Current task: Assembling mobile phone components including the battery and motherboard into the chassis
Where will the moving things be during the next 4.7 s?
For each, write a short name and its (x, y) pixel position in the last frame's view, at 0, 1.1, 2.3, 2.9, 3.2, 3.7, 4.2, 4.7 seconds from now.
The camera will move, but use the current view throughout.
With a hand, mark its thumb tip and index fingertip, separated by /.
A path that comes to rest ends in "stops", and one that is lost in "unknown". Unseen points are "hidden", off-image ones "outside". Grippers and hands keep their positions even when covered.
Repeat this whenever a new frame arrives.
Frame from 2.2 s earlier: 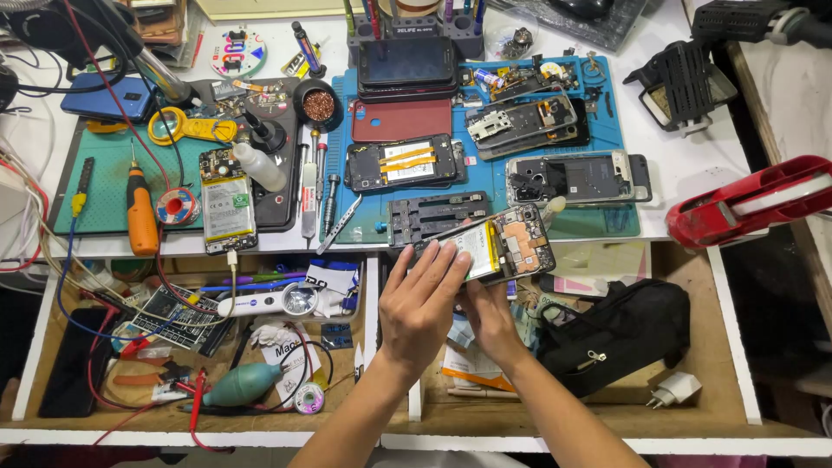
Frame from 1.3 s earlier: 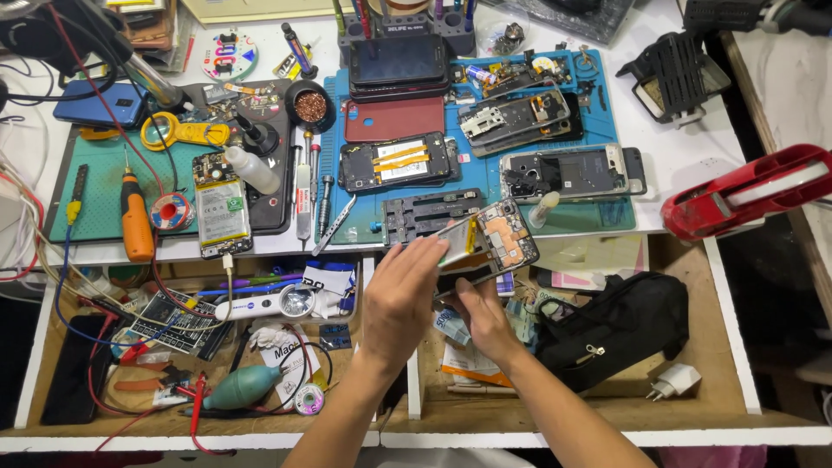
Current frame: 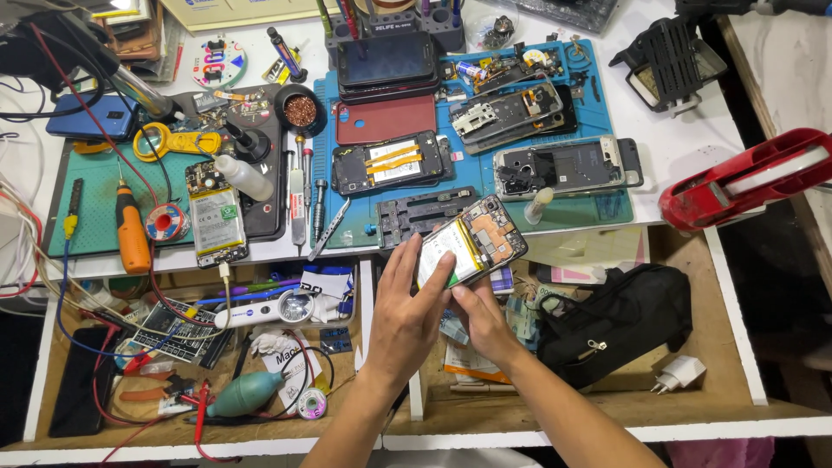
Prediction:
open phone chassis with motherboard: (471, 248) (447, 268) (419, 295) (416, 292) (417, 288) (411, 300) stops
phone battery with yellow edges: (449, 256) (439, 280) (418, 307) (416, 308) (423, 310) (415, 319) (422, 317) (422, 317)
left hand: (445, 287)/(450, 254) (427, 298)/(398, 231) (441, 279)/(433, 252) (437, 274)/(423, 254) (428, 273)/(406, 228) (419, 284)/(399, 234) (426, 288)/(409, 237) (429, 283)/(408, 230)
right hand: (455, 291)/(454, 249) (457, 292)/(442, 259) (434, 298)/(409, 275) (437, 298)/(412, 283) (441, 275)/(422, 276) (428, 277)/(430, 304) (444, 282)/(454, 311) (440, 282)/(453, 310)

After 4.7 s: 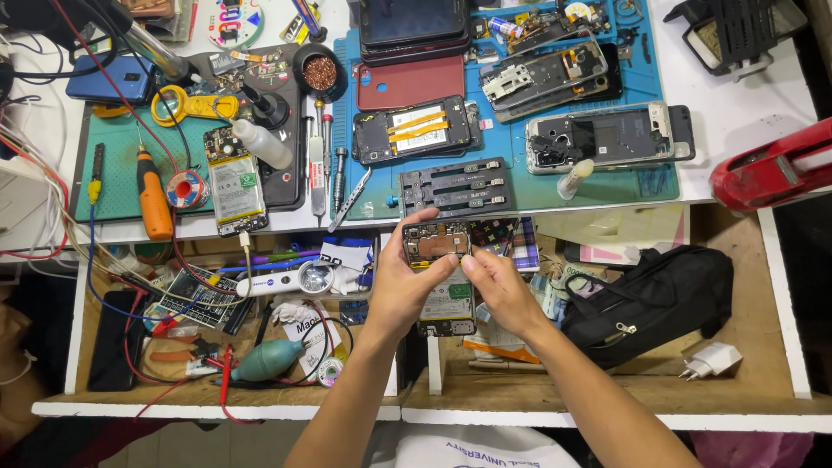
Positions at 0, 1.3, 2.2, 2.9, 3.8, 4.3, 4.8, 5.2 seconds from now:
open phone chassis with motherboard: (442, 276) (442, 279) (441, 278) (439, 279) (462, 272) (468, 279) (465, 286) (464, 291)
phone battery with yellow edges: (446, 294) (446, 300) (444, 298) (444, 300) (462, 283) (467, 292) (461, 298) (459, 303)
left hand: (456, 259)/(434, 203) (439, 264)/(422, 215) (453, 259)/(427, 196) (449, 258)/(423, 199) (454, 294)/(449, 252) (456, 304)/(455, 266) (459, 265)/(460, 239) (456, 267)/(456, 248)
right hand: (465, 258)/(478, 287) (475, 264)/(469, 283) (459, 265)/(444, 271) (455, 268)/(458, 290) (472, 251)/(460, 247) (470, 250)/(467, 251) (461, 274)/(455, 283) (451, 274)/(450, 289)

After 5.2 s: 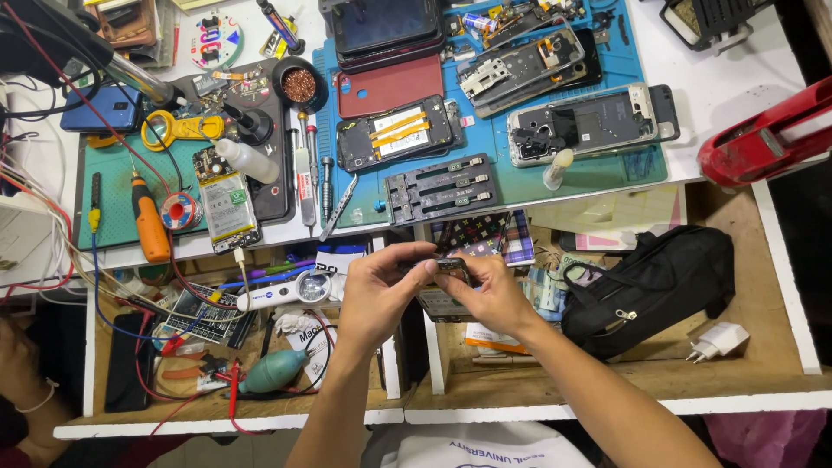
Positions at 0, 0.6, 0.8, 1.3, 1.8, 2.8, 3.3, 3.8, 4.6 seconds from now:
open phone chassis with motherboard: (447, 290) (472, 268) (493, 254) (484, 261) (475, 272) (445, 266) (468, 275) (472, 280) (473, 298)
phone battery with yellow edges: (443, 302) (470, 280) (488, 267) (480, 275) (472, 285) (445, 279) (465, 288) (471, 291) (479, 308)
left hand: (436, 266)/(436, 247) (416, 278)/(391, 228) (449, 300)/(435, 256) (463, 315)/(467, 288) (459, 293)/(459, 272) (433, 286)/(434, 272) (452, 297)/(452, 283) (459, 303)/(458, 285) (452, 293)/(454, 287)
right hand: (434, 274)/(434, 288) (471, 243)/(463, 255) (511, 219)/(499, 219) (501, 222)/(487, 223) (493, 235)/(486, 242) (445, 269)/(437, 260) (471, 241)/(466, 236) (474, 237)/(473, 241) (479, 253)/(473, 254)

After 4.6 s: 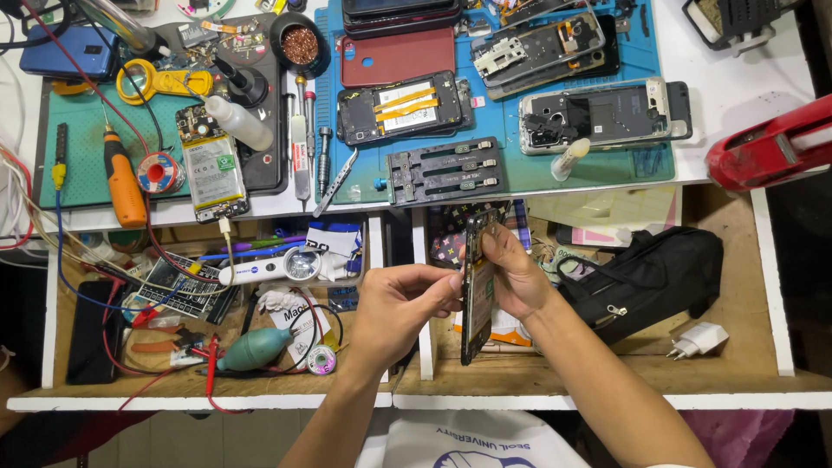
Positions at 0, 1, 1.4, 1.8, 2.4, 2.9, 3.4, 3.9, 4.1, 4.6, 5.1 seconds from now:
open phone chassis with motherboard: (477, 286) (474, 266) (462, 269) (461, 273) (460, 279) (466, 279) stops
phone battery with yellow edges: (482, 296) (471, 279) (459, 285) (458, 287) (459, 294) (465, 295) stops
left hand: (461, 280)/(462, 274) (462, 285)/(449, 267) (430, 251)/(430, 230) (428, 251)/(426, 239) (423, 251)/(423, 242) (429, 256)/(432, 247) stops
right hand: (483, 241)/(476, 240) (486, 224)/(484, 225) (450, 246)/(458, 239) (441, 259)/(450, 255) (439, 260)/(446, 256) (442, 255)/(454, 258) stops

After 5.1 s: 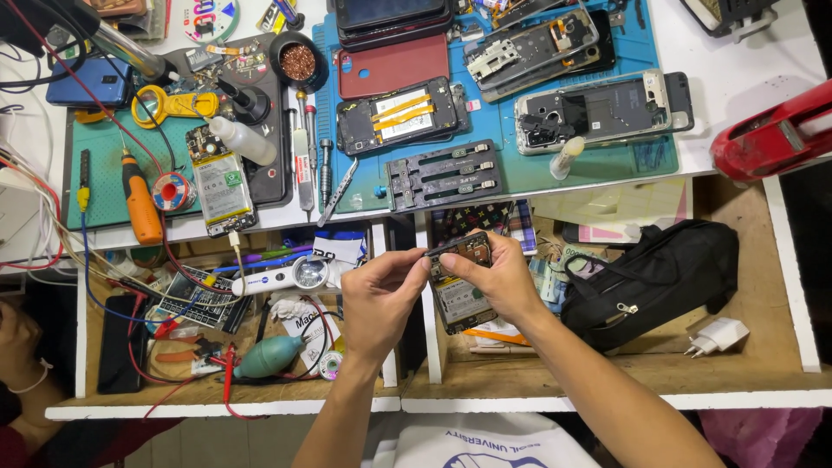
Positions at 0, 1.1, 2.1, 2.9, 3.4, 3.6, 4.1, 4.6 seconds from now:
open phone chassis with motherboard: (464, 282) (469, 270) (497, 253) (514, 271) (494, 253) (487, 253) (481, 252) (465, 245)
phone battery with yellow edges: (463, 298) (467, 282) (496, 266) (494, 266) (493, 266) (485, 267) (478, 267) (461, 258)
metal tweezers: (338, 192) (338, 192) (338, 192) (329, 189) (318, 231) (410, 274) (436, 277) (402, 256)
left hand: (427, 262)/(426, 250) (468, 296)/(463, 278) (425, 268)/(423, 249) (331, 198)/(326, 198) (338, 223)/(324, 215) (450, 282)/(443, 271) (464, 282)/(459, 286) (453, 263)/(452, 264)
right hand: (440, 259)/(451, 260) (472, 226)/(474, 226) (509, 216)/(506, 213) (531, 223)/(517, 219) (512, 211)/(502, 213) (502, 213)/(501, 213) (495, 221)/(496, 214) (461, 238)/(445, 215)

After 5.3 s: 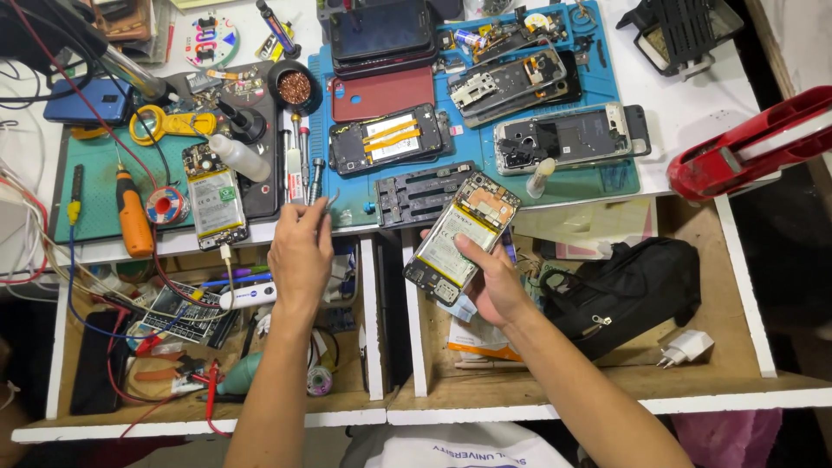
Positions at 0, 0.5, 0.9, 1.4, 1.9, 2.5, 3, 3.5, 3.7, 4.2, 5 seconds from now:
open phone chassis with motherboard: (462, 239) (462, 244) (450, 249) (462, 252) (456, 254) (441, 267) (459, 267) (471, 259) (473, 262) (522, 275) (482, 271)
phone battery with yellow edges: (456, 247) (457, 252) (445, 257) (459, 260) (452, 261) (438, 274) (458, 278) (468, 270) (471, 273) (517, 287) (479, 281)
metal tweezers: (325, 208) hidden hidden hidden hidden hidden (383, 220) stops
black and silver motherboard cover: (471, 90) (471, 90) (471, 90) (481, 85) (470, 59) (406, 220) (419, 238) (429, 240) (429, 249) (470, 258) (434, 255)
left hand: (324, 220)/(324, 206) (354, 186)/(353, 167) (473, 112)/(473, 77) (488, 104)/(483, 63) (491, 83)/(486, 39) (410, 241)/(412, 187) (456, 271)/(431, 218) (444, 264)/(447, 220) (454, 282)/(448, 221) (678, 442)/(703, 431) outside
right hand: (454, 236)/(442, 221) (456, 238)/(445, 230) (447, 250)/(436, 245) (456, 253)/(452, 259) (460, 248)/(448, 242) (435, 275)/(449, 226) (465, 272)/(439, 235) (472, 260)/(448, 243) (470, 256)/(455, 258) outside outside

